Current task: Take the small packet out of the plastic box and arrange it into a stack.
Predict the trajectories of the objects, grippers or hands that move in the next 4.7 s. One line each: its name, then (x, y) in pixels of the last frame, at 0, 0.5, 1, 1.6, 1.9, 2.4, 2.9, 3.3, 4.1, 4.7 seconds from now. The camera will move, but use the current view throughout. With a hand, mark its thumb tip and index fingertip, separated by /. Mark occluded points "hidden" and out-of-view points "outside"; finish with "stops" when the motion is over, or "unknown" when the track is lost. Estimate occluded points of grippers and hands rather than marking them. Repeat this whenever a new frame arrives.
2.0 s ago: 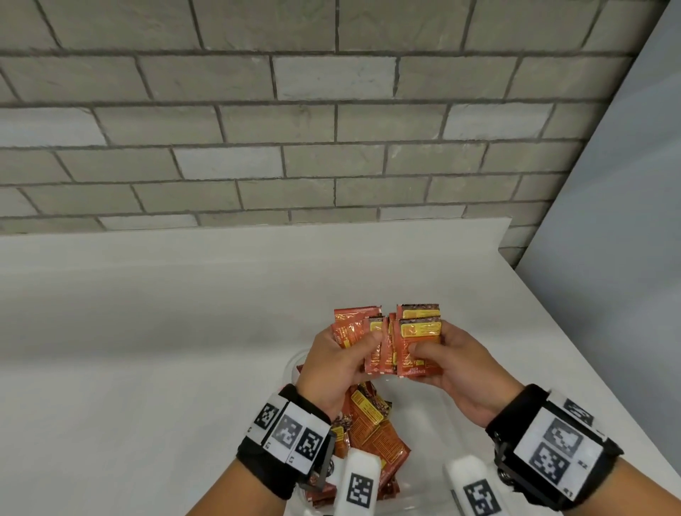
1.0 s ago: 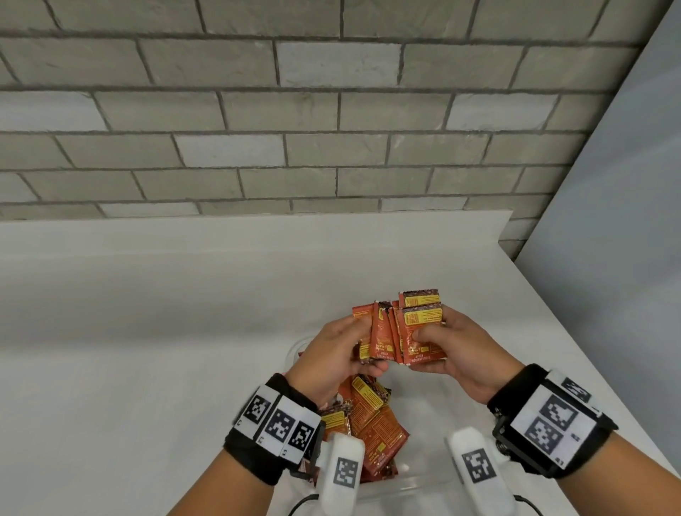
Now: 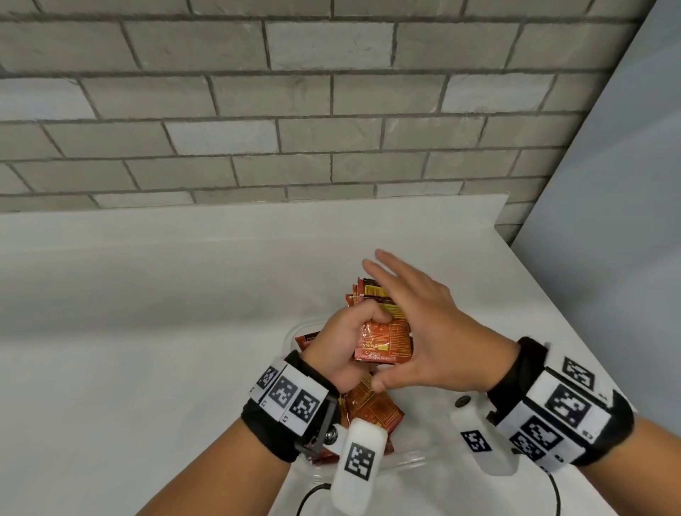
bunch of orange coffee packets: (381, 325) (383, 330) (384, 330) (371, 331) (356, 329) (357, 320) (324, 312) (319, 312) (324, 312) (329, 313)
orange coffee packet: hidden hidden hidden (391, 333) (387, 312) (393, 325) (409, 339) stops
left hand: (394, 315)/(401, 315) (401, 319)/(409, 317) (395, 312)/(407, 309) (386, 317)/(403, 304) (368, 306)/(387, 297) (389, 337)/(394, 295) (348, 301)/(345, 278) (337, 299)/(340, 279) (340, 298)/(343, 280) (337, 303)/(347, 296)
right hand: (366, 387)/(362, 257) (370, 369)/(359, 272) (370, 366)/(357, 288) (391, 324)/(389, 296) (398, 324)/(407, 319) (392, 307)/(378, 290) (421, 322)/(414, 328) (420, 327)/(418, 328) (423, 323)/(421, 322) (410, 311)/(420, 316)

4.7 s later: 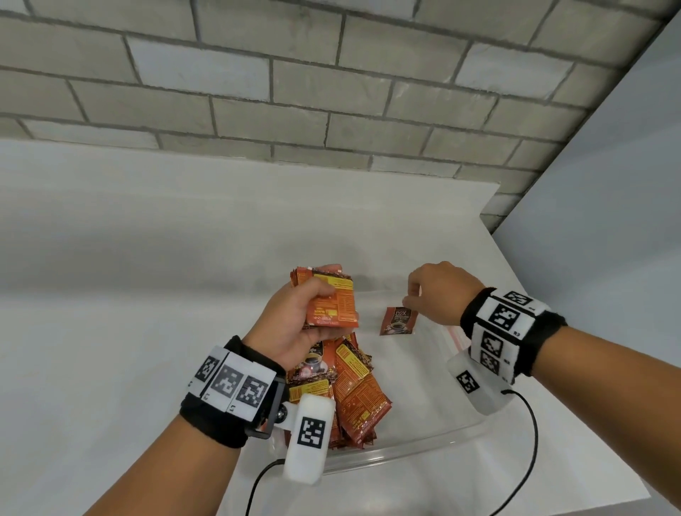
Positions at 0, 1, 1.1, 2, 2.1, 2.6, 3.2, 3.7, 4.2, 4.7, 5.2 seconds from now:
bunch of orange coffee packets: (323, 295) (350, 281) (357, 284) (319, 290) (319, 289) (322, 291) (323, 293) (352, 309) (356, 325) (345, 305) (349, 299)
orange coffee packet: (335, 301) (388, 290) (394, 301) (400, 322) (399, 323) stops
orange coffee packet: hidden hidden hidden hidden hidden hidden hidden (370, 316) (406, 310) (388, 312) (395, 297)
left hand: (334, 285)/(345, 278) (386, 283)/(383, 256) (397, 292)/(393, 261) (346, 271)/(343, 269) (344, 271)/(343, 268) (347, 273)/(346, 268) (336, 280)/(340, 281) (376, 308)/(380, 287) (367, 287)/(382, 291) (376, 304)/(374, 274) (380, 297)/(374, 265)
right hand: (405, 297)/(414, 303) (406, 296)/(407, 281) (408, 278)/(405, 253) (421, 312)/(413, 314) (420, 312)/(412, 314) (417, 307)/(420, 308) (415, 302)/(421, 302) (383, 299)/(375, 276) (413, 311)/(424, 308) (404, 310)/(409, 302) (404, 295)/(402, 283)

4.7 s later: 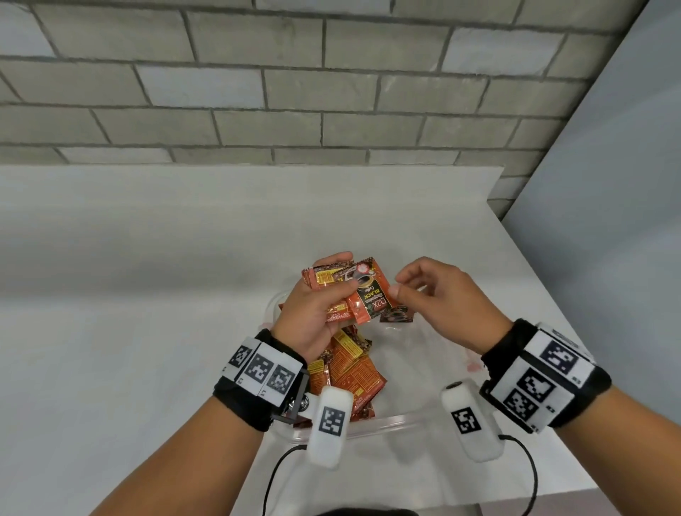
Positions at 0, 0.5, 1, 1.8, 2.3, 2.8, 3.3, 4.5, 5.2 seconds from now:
bunch of orange coffee packets: (332, 287) (335, 282) (313, 281) (312, 283) (313, 283) (329, 289) (330, 295) (318, 298) (314, 291)
orange coffee packet: (369, 290) (375, 276) (397, 311) (385, 308) (389, 308) (395, 309) (395, 309) hidden hidden
orange coffee packet: hidden hidden hidden hidden hidden (343, 290) (363, 282) (394, 312) (392, 312)
left hand: (360, 285)/(359, 257) (361, 278)/(359, 249) (327, 261)/(332, 247) (324, 260)/(329, 247) (322, 261)/(329, 250) (347, 279)/(354, 259) (344, 266)/(355, 263) (336, 276)/(336, 266) (330, 271)/(330, 263)
right hand: (388, 290)/(394, 282) (389, 276)/(387, 265) (408, 298)/(399, 301) (404, 289)/(407, 295) (404, 291)/(408, 288) (378, 267)/(376, 258) (378, 293)/(383, 288) (415, 304)/(411, 307) (410, 301)/(409, 297)

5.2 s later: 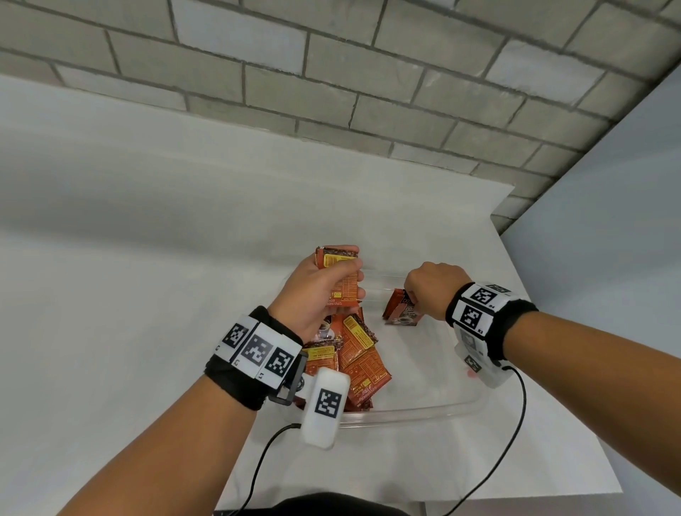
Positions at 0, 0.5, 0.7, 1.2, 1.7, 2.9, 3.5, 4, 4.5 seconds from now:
bunch of orange coffee packets: (340, 276) (341, 275) (347, 276) (374, 289) (373, 297) (361, 285) (332, 271) (334, 267) (337, 268)
orange coffee packet: hidden hidden hidden (401, 305) (410, 278) (407, 293) (406, 311) (405, 311) (412, 313)
left hand: (361, 257)/(360, 249) (358, 255)/(362, 249) (355, 262)/(363, 260) (410, 294)/(410, 282) (383, 256)/(397, 271) (387, 280)/(390, 261) (350, 254)/(357, 245) (350, 249)/(353, 244) (340, 254)/(354, 254)
right hand: (420, 300)/(419, 296) (421, 299)/(424, 292) (418, 286)/(423, 284) (410, 285)/(413, 282) (421, 297)/(424, 293) (419, 275)/(419, 276) (426, 307)/(422, 310) (423, 301)/(424, 298) (418, 295)/(425, 291)

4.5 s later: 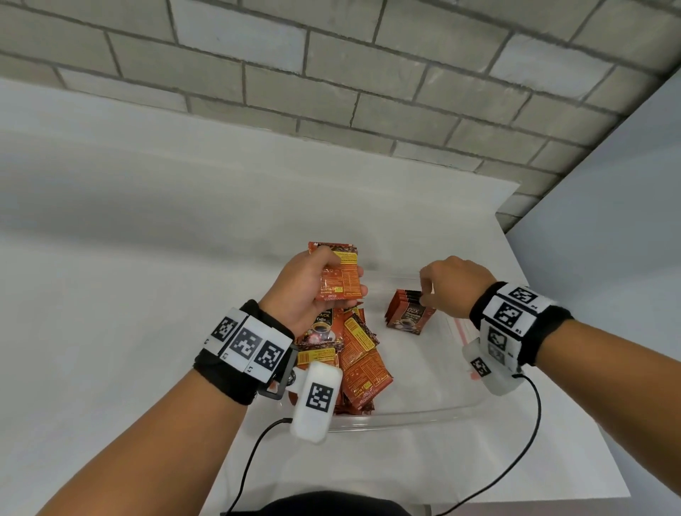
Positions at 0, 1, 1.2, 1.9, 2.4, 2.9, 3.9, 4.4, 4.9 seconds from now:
bunch of orange coffee packets: (337, 270) (361, 280) (351, 266) (364, 276) (338, 269) (340, 266) (341, 267) hidden hidden
orange coffee packet: hidden (403, 274) (391, 284) (406, 298) (412, 314) (409, 314) (409, 316) (419, 326) (419, 326)
orange coffee packet: hidden hidden hidden hidden (338, 269) (340, 266) (341, 267) (401, 288) (423, 295)
left hand: (340, 256)/(354, 255) (383, 252)/(389, 266) (379, 266)/(383, 258) (392, 281)/(392, 269) (362, 254)/(367, 253) (364, 251)/(367, 250) (353, 258)/(361, 254) (411, 290)/(417, 277) (410, 282)/(416, 266)
right hand: (420, 296)/(428, 292) (414, 281)/(417, 279) (395, 312)/(391, 300) (413, 280)/(413, 283) (428, 326)/(426, 323) (425, 313)/(419, 310) (427, 305)/(426, 297) (416, 278)/(414, 272) (438, 317)/(432, 306)

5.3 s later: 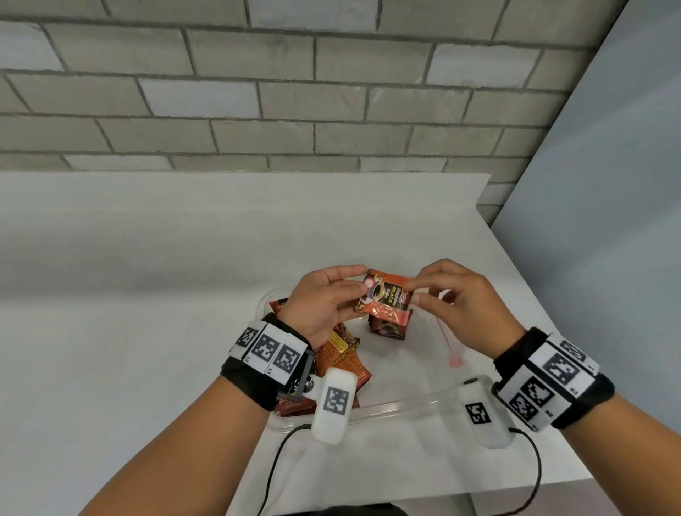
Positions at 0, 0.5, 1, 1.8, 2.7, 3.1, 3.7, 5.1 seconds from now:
orange coffee packet: (386, 296) (399, 278) (397, 322) (391, 320) (389, 313) (389, 313) (391, 314) (386, 316)
left hand: (369, 286)/(370, 273) (389, 291)/(375, 291) (374, 282)/(377, 301) (373, 289)/(375, 303) (374, 280)/(386, 295) (373, 281)/(388, 292) (376, 284)/(390, 297) (375, 289)/(391, 296)
right hand: (411, 297)/(401, 286) (418, 272)/(412, 276) (411, 318)/(409, 318) (407, 319)/(411, 323) (397, 350)/(391, 336) (393, 351)/(392, 336) (391, 346)/(402, 340) (394, 330)/(404, 336)

